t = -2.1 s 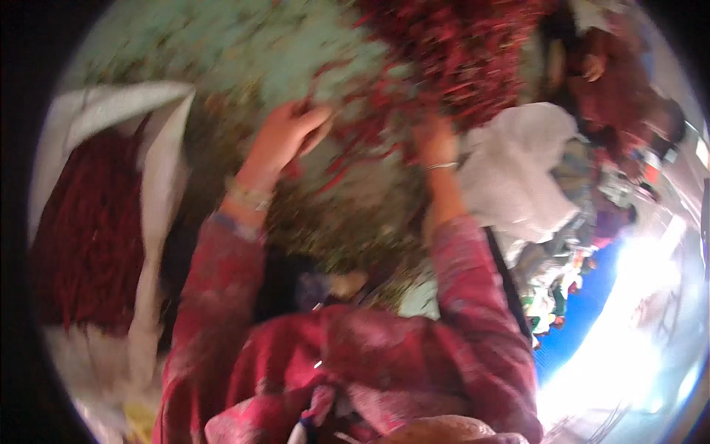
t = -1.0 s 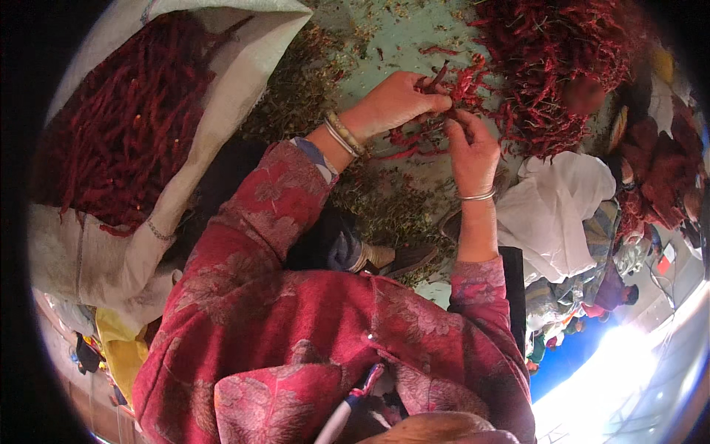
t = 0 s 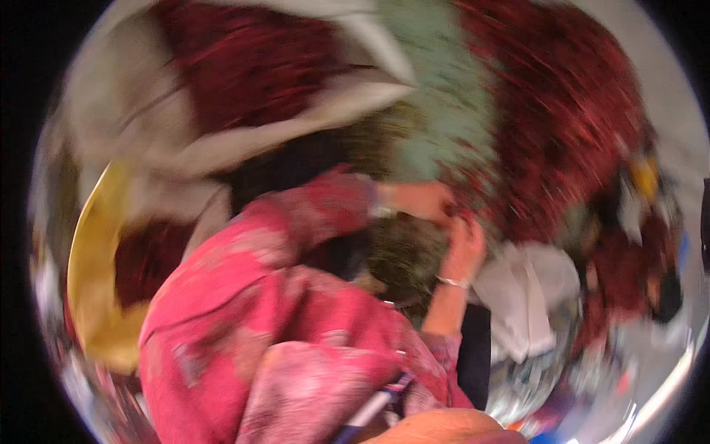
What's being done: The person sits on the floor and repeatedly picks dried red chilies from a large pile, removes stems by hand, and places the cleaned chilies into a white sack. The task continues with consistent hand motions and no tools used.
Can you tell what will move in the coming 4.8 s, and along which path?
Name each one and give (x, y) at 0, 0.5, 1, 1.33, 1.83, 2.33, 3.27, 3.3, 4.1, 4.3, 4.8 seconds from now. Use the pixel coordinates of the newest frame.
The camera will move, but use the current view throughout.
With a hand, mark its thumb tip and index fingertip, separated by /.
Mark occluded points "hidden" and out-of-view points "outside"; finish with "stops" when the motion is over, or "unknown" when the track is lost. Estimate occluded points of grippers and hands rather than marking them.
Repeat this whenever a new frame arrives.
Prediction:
small handful of dried red chilies: (451, 204) (374, 137) (181, 219) hidden hidden hidden hidden hidden hidden hidden hidden
dried red chili with stem: hidden hidden hidden hidden hidden hidden (458, 188) (459, 187) (446, 180) (459, 181) (457, 190)
left hand: (449, 227)/(447, 220) (408, 136)/(403, 149) (197, 240)/(186, 244) (174, 241)/(176, 233) (342, 74)/(343, 69) (347, 63)/(349, 58) (466, 178)/(465, 180) (468, 178)/(468, 182) (462, 180)/(456, 181) (456, 184)/(449, 187) (459, 190)/(455, 191)
right hand: (461, 219)/(460, 213) (472, 218)/(467, 216) (425, 133)/(413, 123) (412, 189)/(403, 185) (413, 205)/(406, 200) (418, 206)/(412, 202) (462, 202)/(466, 197) (461, 199)/(465, 195) (474, 187)/(476, 185) stops

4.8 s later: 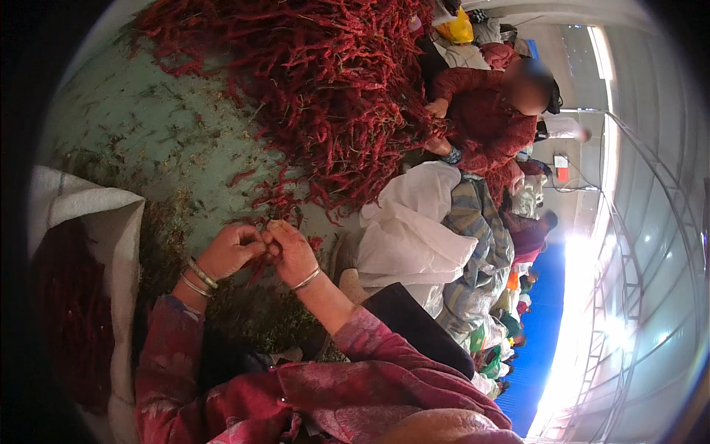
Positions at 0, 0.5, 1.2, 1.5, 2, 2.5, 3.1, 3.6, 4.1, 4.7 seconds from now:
bunch of long dried red chilies: hidden hidden hidden hidden hidden hidden (248, 219) (242, 233) (239, 228) (239, 208)
left hand: (263, 246)/(261, 249) (264, 235)/(264, 242) (86, 287)/(73, 269) (211, 209)/(205, 199) (198, 187)/(194, 197) (207, 190)/(201, 207) (249, 220)/(248, 218) (243, 216)/(247, 217) (245, 223)/(251, 223) (251, 223)/(249, 214)
right hand: (274, 223)/(271, 228) (300, 252)/(300, 254) (285, 281)/(282, 284) (290, 288)/(288, 282) (273, 243)/(272, 240) (262, 227)/(269, 224) (257, 234)/(260, 227) (262, 217)/(261, 206) (258, 223)/(257, 215) (255, 231)/(253, 227)

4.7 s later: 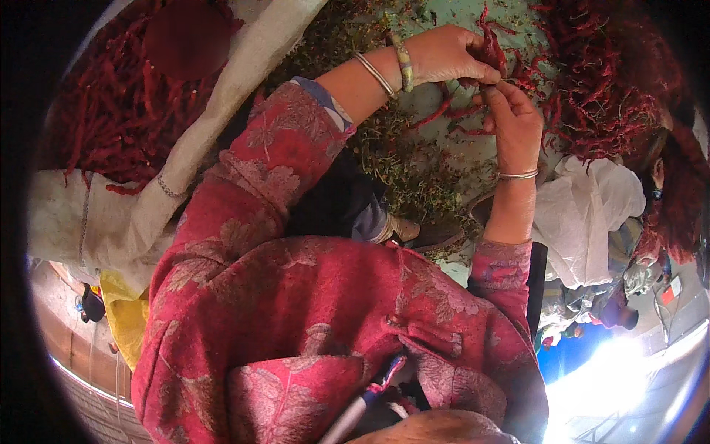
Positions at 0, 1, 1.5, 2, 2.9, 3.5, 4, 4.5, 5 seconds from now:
bunch of long dried red chilies: (488, 53) (464, 28) (470, 29) (466, 19) (470, 33) (475, 43) (480, 51) (478, 56) (476, 58)
thick dried red chili: (444, 91) (444, 91) (444, 91) (438, 64) hidden hidden hidden hidden hidden
left hand: (495, 79)/(493, 69) (486, 29)/(474, 44) (496, 43)/(478, 50) (494, 32)/(451, 41) (495, 65)/(489, 67) (494, 81)/(490, 78) (498, 86)/(492, 82) (495, 97)/(490, 88) (487, 91)/(481, 85)
right hand: (492, 90)/(488, 84) (432, 147)/(430, 144) (462, 100)/(466, 100) (437, 65)/(440, 55) (504, 109)/(507, 109) (525, 113)/(521, 118) (489, 103)/(492, 96) (492, 101)/(496, 93) (485, 99)/(490, 96)

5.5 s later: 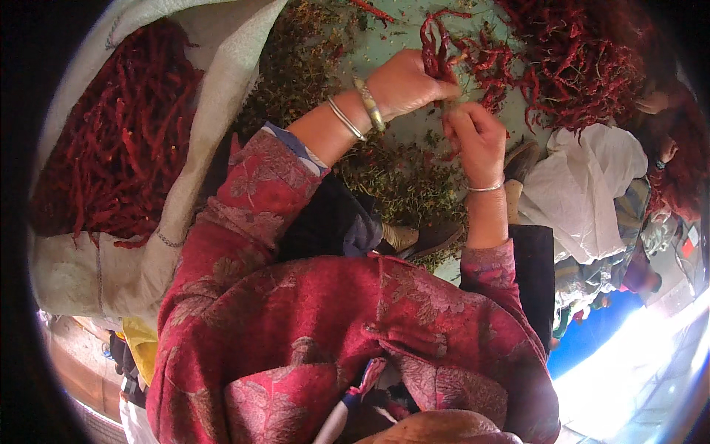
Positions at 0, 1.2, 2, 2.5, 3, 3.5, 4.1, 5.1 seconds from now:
bunch of long dried red chilies: (437, 58) (443, 53) (442, 52) (439, 52) (426, 56) (453, 61) (432, 68) (465, 55)
slender dried red chili: hidden hidden hidden (467, 122) (495, 100) hidden hidden hidden
left hand: (459, 92)/(452, 92) (467, 86)/(460, 86) (456, 82)/(450, 78) (453, 81)/(428, 87) (449, 46)/(429, 60) (464, 98)/(459, 89) (450, 60)/(420, 67) (470, 94)/(464, 81)
right hand: (446, 115)/(442, 120) (495, 87)/(493, 81) (449, 108)/(446, 108) (497, 131)/(500, 126) (504, 127)/(504, 123) (460, 109)/(455, 103) (485, 135)/(486, 130) (469, 103)/(463, 105)

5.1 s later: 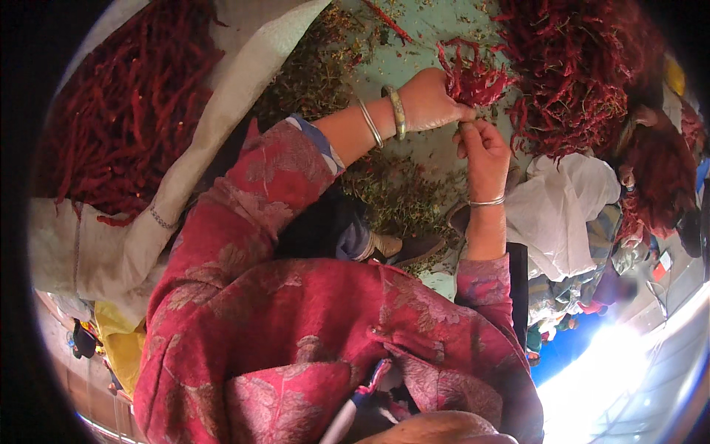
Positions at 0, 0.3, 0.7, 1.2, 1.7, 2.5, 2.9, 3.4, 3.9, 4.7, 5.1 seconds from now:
bunch of long dried red chilies: (473, 82) (449, 60) (429, 29) (436, 29) (461, 67) (469, 65) (441, 31) (425, 24) (467, 61) (431, 35) (457, 54)
left hand: (473, 117)/(467, 105) (451, 84)/(439, 81) (455, 57)/(450, 58) (458, 53)/(454, 59) (480, 99)/(476, 102) (473, 97)/(467, 92) (459, 53)/(444, 63) (454, 39)/(449, 50) (478, 91)/(472, 97) (458, 58)/(449, 65) (470, 83)/(464, 80)
right hand: (469, 125)/(463, 126) (448, 141)/(442, 144) (478, 98)/(485, 92) (502, 104)/(501, 107) (492, 78)/(493, 74) (457, 129)/(457, 127) (476, 106)/(474, 104) (470, 66)/(473, 62) (483, 83)/(478, 85) (508, 93)/(512, 88) (474, 98)/(472, 95)

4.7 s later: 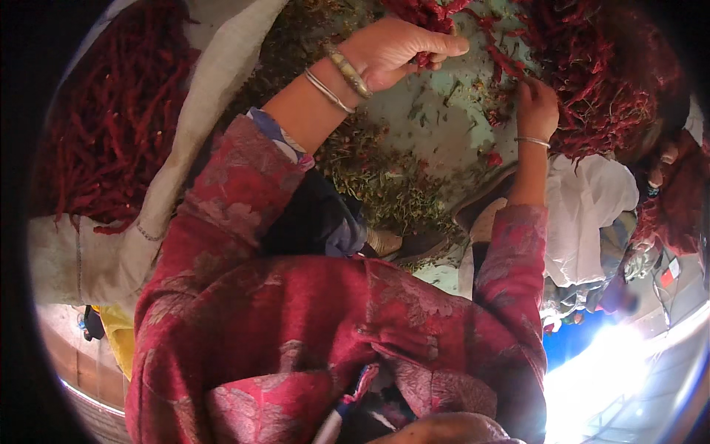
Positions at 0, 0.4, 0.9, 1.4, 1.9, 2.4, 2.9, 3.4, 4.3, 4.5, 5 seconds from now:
bunch of long dried red chilies: (430, 16) (464, 38) (437, 18) (448, 20) (465, 35) (445, 14) (458, 18) outside (440, 19) (456, 10) (502, 69)
left hand: (464, 43)/(454, 52) (480, 74)/(473, 69) (459, 46)/(451, 53) (468, 55)/(462, 58) (477, 74)/(468, 78) (468, 40)/(469, 45) (474, 50)/(472, 48) (465, 13)/(483, 37) (473, 34)/(470, 45) (492, 55)/(486, 72) (505, 96)/(491, 58)
right hand: (526, 83)/(531, 78) (485, 90)/(483, 86) (457, 111)/(449, 107) (521, 71)/(526, 66) (503, 88)/(498, 85) (494, 72)/(484, 58) (482, 55)/(481, 51) (514, 70)/(514, 54) (464, 94)/(455, 92) (484, 107)/(480, 102) (441, 40)/(442, 33)

